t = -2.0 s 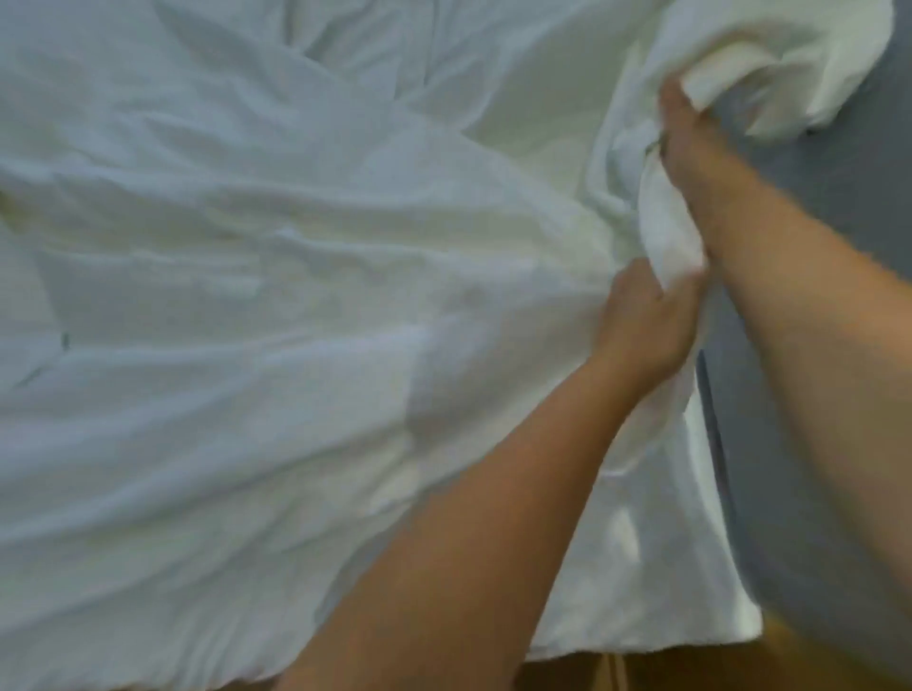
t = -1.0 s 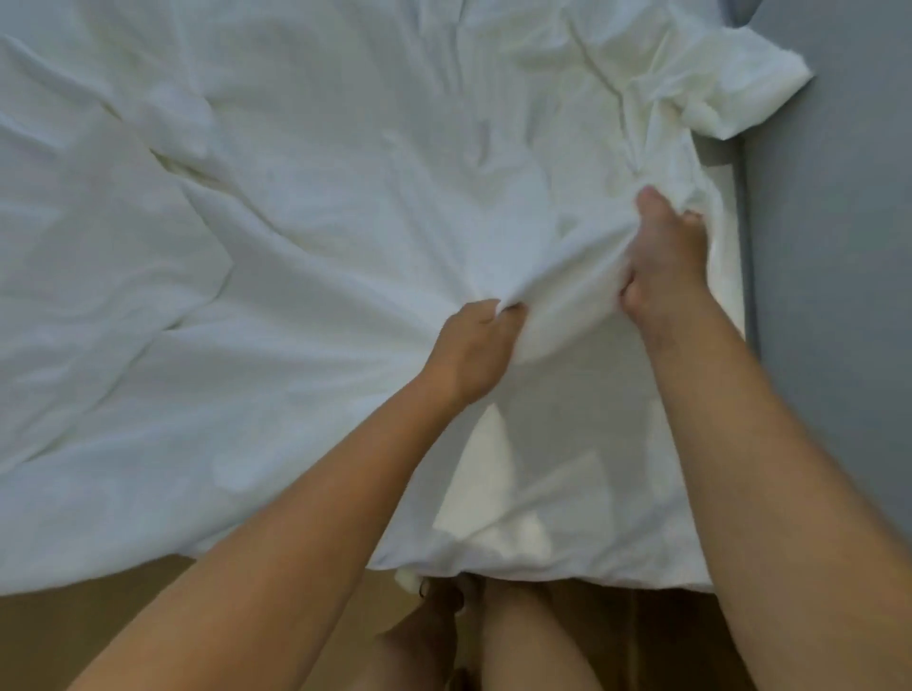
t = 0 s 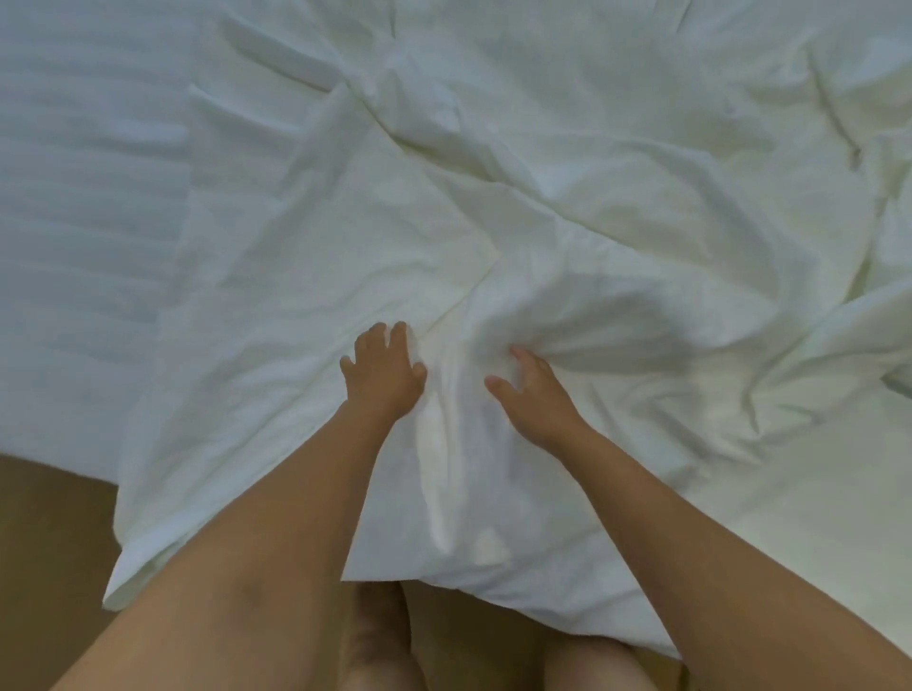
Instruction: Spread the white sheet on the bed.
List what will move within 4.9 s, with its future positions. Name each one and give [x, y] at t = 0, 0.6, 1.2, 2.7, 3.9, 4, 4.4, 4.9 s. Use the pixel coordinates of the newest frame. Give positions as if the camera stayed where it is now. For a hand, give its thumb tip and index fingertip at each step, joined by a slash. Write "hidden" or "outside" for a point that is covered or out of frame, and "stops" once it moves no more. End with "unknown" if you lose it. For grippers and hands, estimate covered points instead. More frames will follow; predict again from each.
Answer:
white bed sheet: [513, 271] [321, 229] [227, 202] [314, 241] [387, 279] [394, 280] [382, 291] [409, 295]
left hand: [417, 358]/[395, 319] [196, 359]/[177, 369] [135, 336]/[169, 326] [242, 298]/[264, 299] [310, 353]/[317, 314] [284, 307]/[295, 316] [301, 308]/[297, 259] [400, 290]/[430, 323]
right hand: [487, 372]/[511, 340] [238, 292]/[239, 283] [111, 262]/[159, 260] [224, 343]/[227, 345] [328, 339]/[333, 333] [356, 357]/[342, 341] [339, 359]/[341, 353] [363, 387]/[362, 372]

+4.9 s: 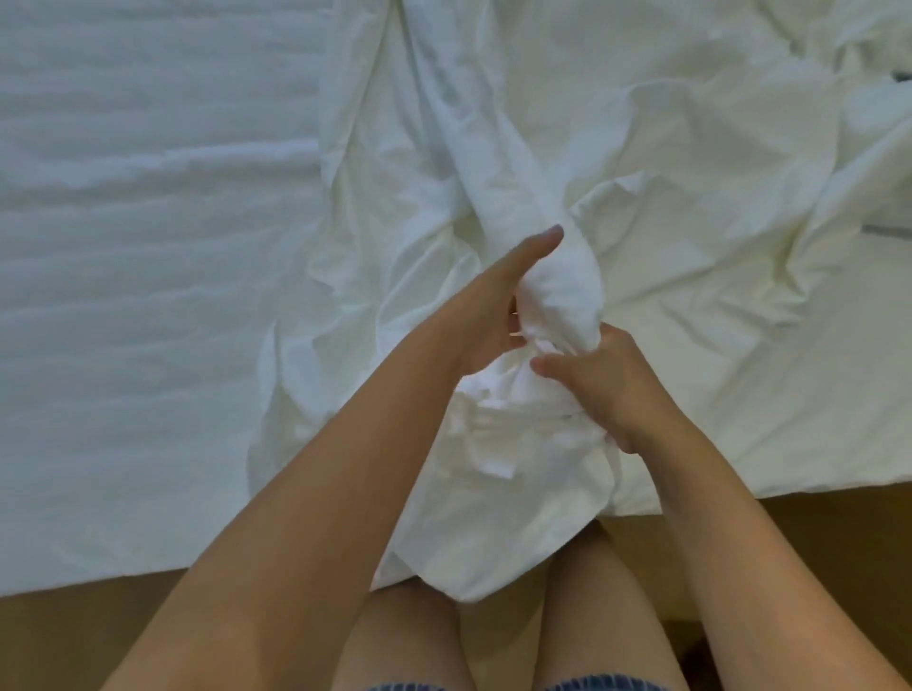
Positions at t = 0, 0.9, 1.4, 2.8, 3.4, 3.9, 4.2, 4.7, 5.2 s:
white bed sheet: [563, 256] outside outside [574, 235] [618, 194] [564, 192] [495, 243] [398, 232] [478, 244]
left hand: [570, 251]/[572, 280] outside outside [461, 362]/[428, 360] [443, 245]/[464, 242] [445, 251]/[448, 232] [192, 293]/[217, 287] [186, 159]/[196, 153] [440, 256]/[401, 191]
right hand: [534, 358]/[534, 344] outside outside [564, 288]/[578, 319] [557, 300]/[615, 235] [418, 225]/[416, 238] [507, 327]/[525, 240] outside [550, 265]/[591, 214]

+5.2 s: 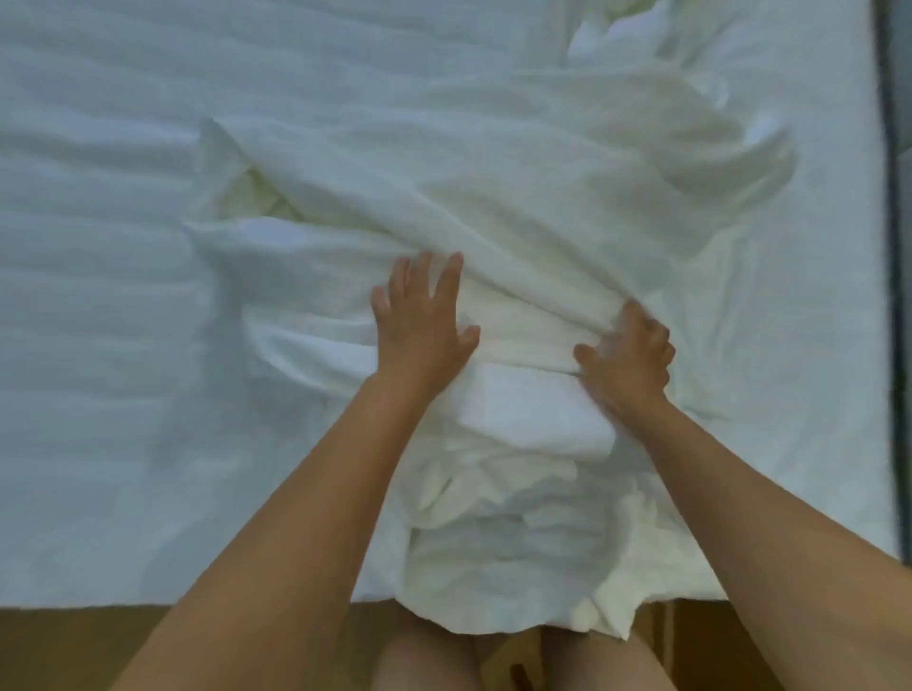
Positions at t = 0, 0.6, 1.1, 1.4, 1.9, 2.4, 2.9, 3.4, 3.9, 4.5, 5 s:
white bed sheet: [513, 313] [596, 275] [382, 181] [429, 206] [525, 290] [595, 338] [817, 373] outside [881, 416] [762, 400] [659, 353]
left hand: [476, 321]/[451, 246] [585, 217]/[588, 200] [203, 84]/[157, 98] [489, 244]/[417, 209] [567, 222]/[589, 224] [740, 415]/[717, 438] outside outside outside [897, 468]/[868, 468] [652, 249]/[669, 169]
right hand: [578, 347]/[626, 306] [698, 223]/[688, 223] [463, 102]/[471, 61] [534, 307]/[543, 315] [504, 389]/[532, 340] [889, 333]/[821, 323] outside outside outside outside [762, 277]/[766, 246]

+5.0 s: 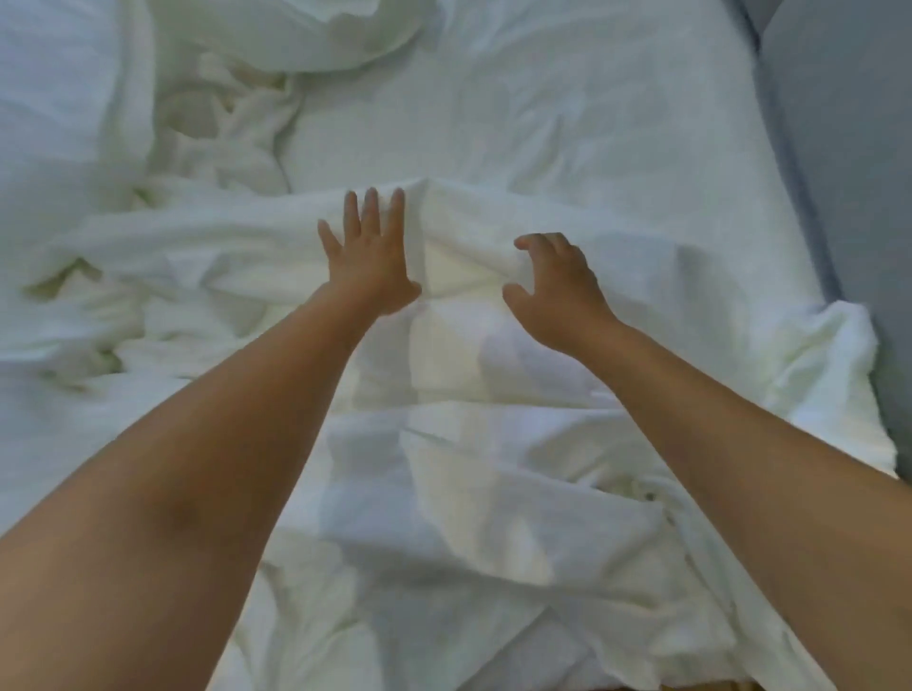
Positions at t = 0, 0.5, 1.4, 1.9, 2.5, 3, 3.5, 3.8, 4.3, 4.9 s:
white bed sheet: [413, 399] [208, 368] [190, 315] [292, 219] outside [504, 28] [499, 23] [517, 40] [503, 93] [569, 184]
left hand: [413, 279]/[390, 195] [270, 438]/[246, 458] [277, 362]/[224, 375] outside/[486, 61] outside [616, 35]/[600, 5] outside [596, 68]/[584, 55] [614, 94]/[583, 74] [822, 254]/[784, 246]
right hand: [506, 279]/[517, 238] [259, 324]/[299, 288] [263, 172]/[240, 207] [515, 11]/outside outside [620, 43]/[636, 15] outside outside [621, 178]/[636, 155] [803, 204]/[849, 134]

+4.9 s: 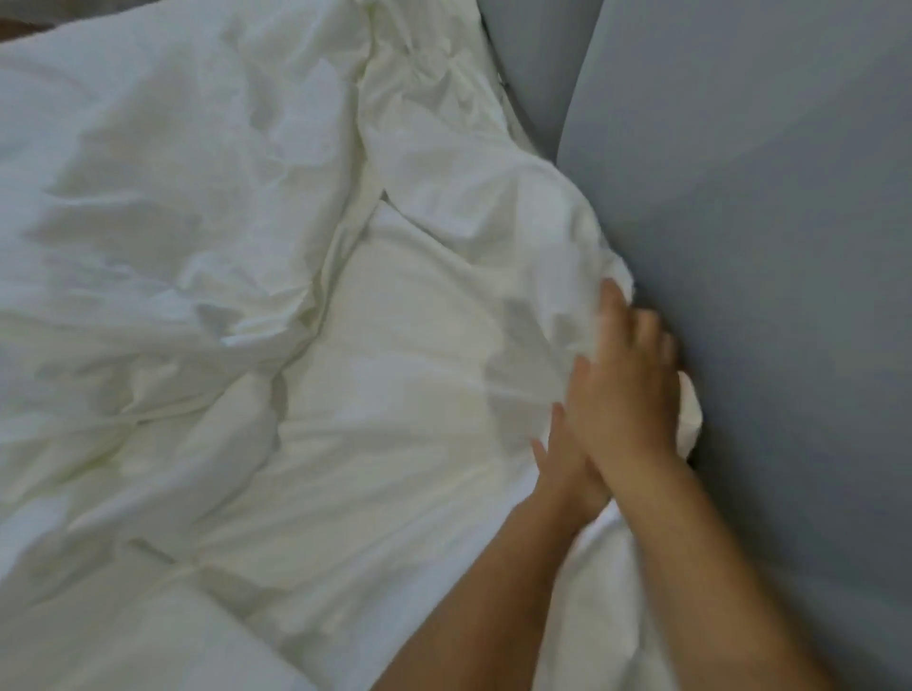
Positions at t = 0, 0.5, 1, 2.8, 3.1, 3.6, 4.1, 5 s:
white bed sheet: [356, 342] [315, 466] [88, 657] outside outside outside outside [269, 652]
left hand: [612, 413]/[593, 386] [251, 628]/[211, 576] outside outside outside outside outside outside
right hand: [591, 354]/[617, 282] [395, 571]/[432, 485] outside outside outside outside outside outside/[365, 631]

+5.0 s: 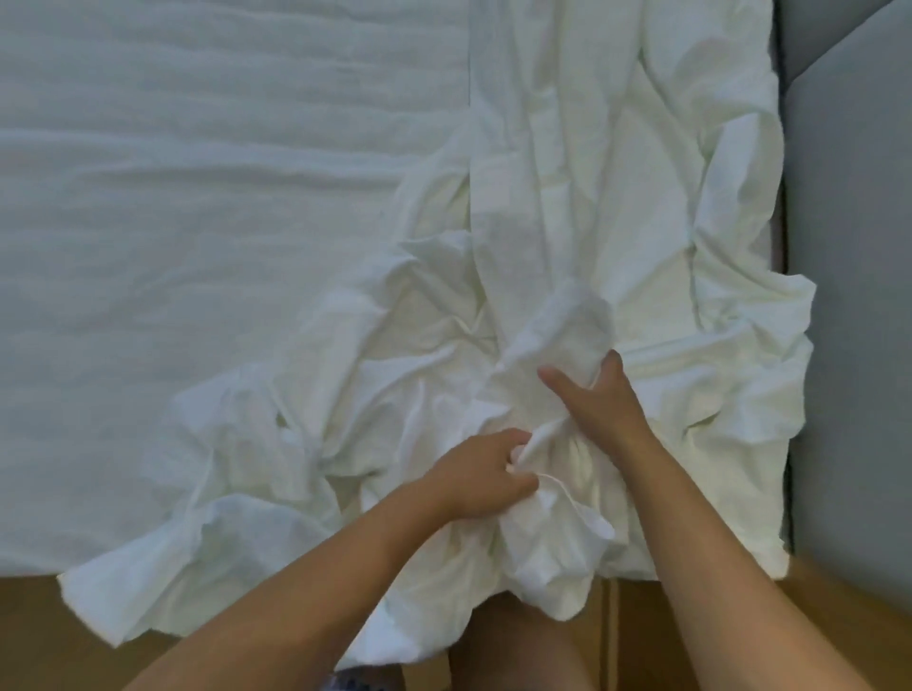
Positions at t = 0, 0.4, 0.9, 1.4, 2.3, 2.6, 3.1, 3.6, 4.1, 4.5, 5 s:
white bed sheet: [527, 342] [556, 342] [542, 367] [543, 343] [572, 278] [594, 191] [600, 175] outside outside [605, 30] [558, 203]
left hand: [538, 474]/[540, 436] [554, 376]/[505, 338] [363, 379]/[368, 390] [541, 403]/[472, 383] [530, 352]/[525, 310] [470, 184]/[492, 156] [497, 254]/[464, 255] outside outside outside [547, 175]/[533, 126]
right hand: [540, 368]/[582, 354] [571, 410]/[566, 386] [525, 419]/[572, 350] [546, 376]/[525, 369] [575, 162]/[574, 149] [536, 224]/[659, 61] [533, 206]/[528, 203] outside outside [571, 105]/[576, 79] [558, 170]/[574, 152]

